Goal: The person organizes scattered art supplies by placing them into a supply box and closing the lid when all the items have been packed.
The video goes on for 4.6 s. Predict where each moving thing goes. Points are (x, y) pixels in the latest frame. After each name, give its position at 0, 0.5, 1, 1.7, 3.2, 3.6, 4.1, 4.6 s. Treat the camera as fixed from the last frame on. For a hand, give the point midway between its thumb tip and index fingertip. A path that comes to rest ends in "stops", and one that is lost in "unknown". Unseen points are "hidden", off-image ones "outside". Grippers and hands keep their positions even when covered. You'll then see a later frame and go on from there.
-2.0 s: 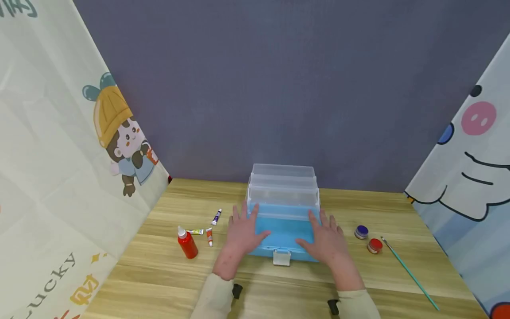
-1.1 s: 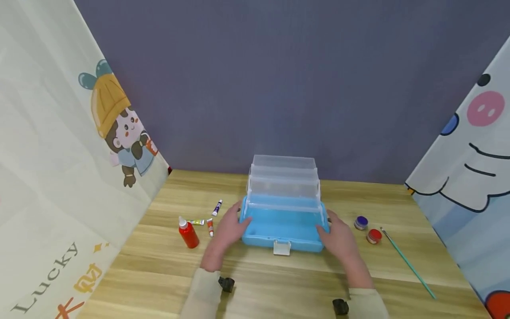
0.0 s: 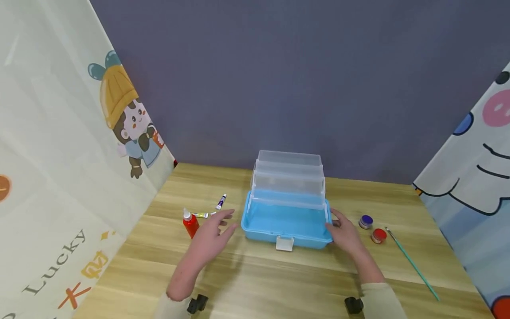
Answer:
red paint bottle with white nozzle: (190, 224) (190, 224) (190, 224) (193, 226) (200, 211) (215, 199) (233, 188) (256, 186)
left hand: (237, 219) (203, 216) (184, 219) (188, 224) (200, 210) (215, 198) (234, 190) (260, 189)

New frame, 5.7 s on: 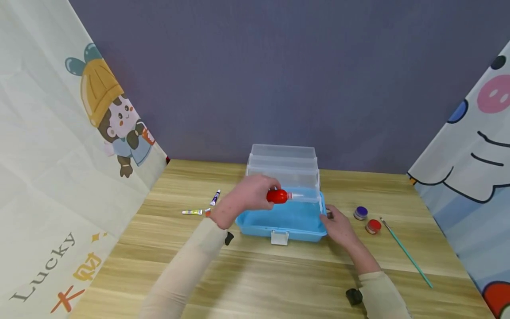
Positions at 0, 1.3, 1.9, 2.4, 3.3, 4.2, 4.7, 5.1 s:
red paint bottle with white nozzle: (277, 196) (274, 213) stops
left hand: (277, 199) (283, 204) (275, 210) (268, 215) (250, 215) (190, 209) (189, 212) (191, 216)

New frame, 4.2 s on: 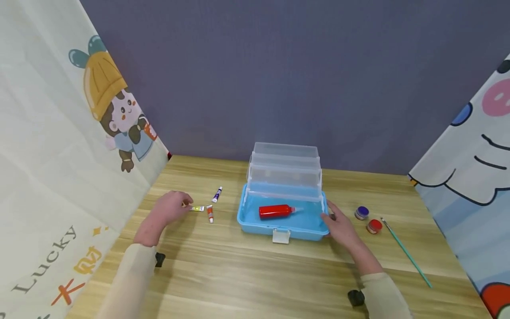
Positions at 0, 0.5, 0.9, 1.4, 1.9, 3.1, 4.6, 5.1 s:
yellow paint tube: (197, 208) (196, 208) (197, 208) (199, 208) (199, 198) (235, 173) (267, 174) (264, 184)
left hand: (191, 206) (191, 209) (192, 213) (191, 214) (193, 203) (229, 178) (262, 178) (258, 177)

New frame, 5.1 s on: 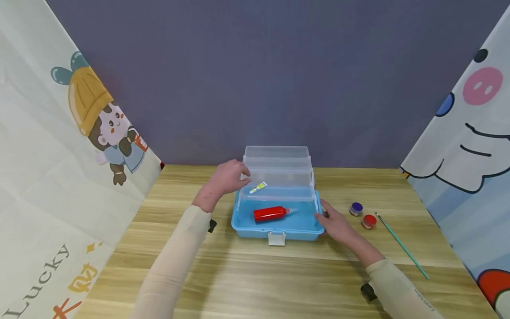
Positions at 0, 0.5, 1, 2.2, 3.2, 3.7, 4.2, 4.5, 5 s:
purple paint tube: (211, 202) (211, 202) hidden (213, 197) (212, 195) (214, 189) (227, 181) (240, 176) (257, 175)
left hand: (251, 180) (238, 185) (224, 196) (211, 206) (209, 201) (213, 194) (225, 186) (237, 181) (254, 180)

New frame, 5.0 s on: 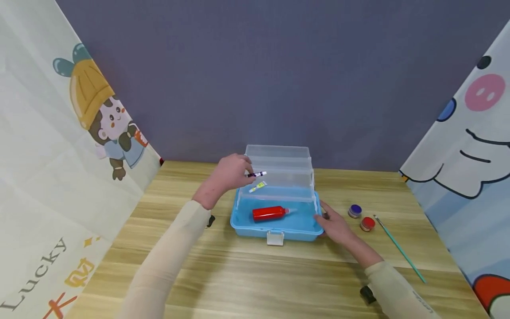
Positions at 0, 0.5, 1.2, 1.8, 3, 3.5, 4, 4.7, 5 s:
purple paint tube: (257, 175) (272, 178) (276, 196) stops
left hand: (254, 179) (269, 183) (277, 181) (267, 178) (221, 199) (207, 211) (206, 220) (204, 220) (204, 217)

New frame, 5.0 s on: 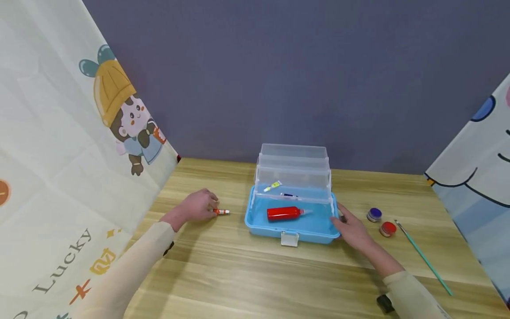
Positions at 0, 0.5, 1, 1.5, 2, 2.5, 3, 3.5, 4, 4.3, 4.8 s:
orange-red paint tube: (221, 212) (223, 195) (239, 186) (256, 181) (275, 178) (287, 179) (291, 182) (294, 185) stops
left hand: (217, 214) (221, 198) (236, 189) (253, 183) (271, 182) (282, 182) (287, 184) (291, 184) (283, 181) (272, 184) (262, 190)

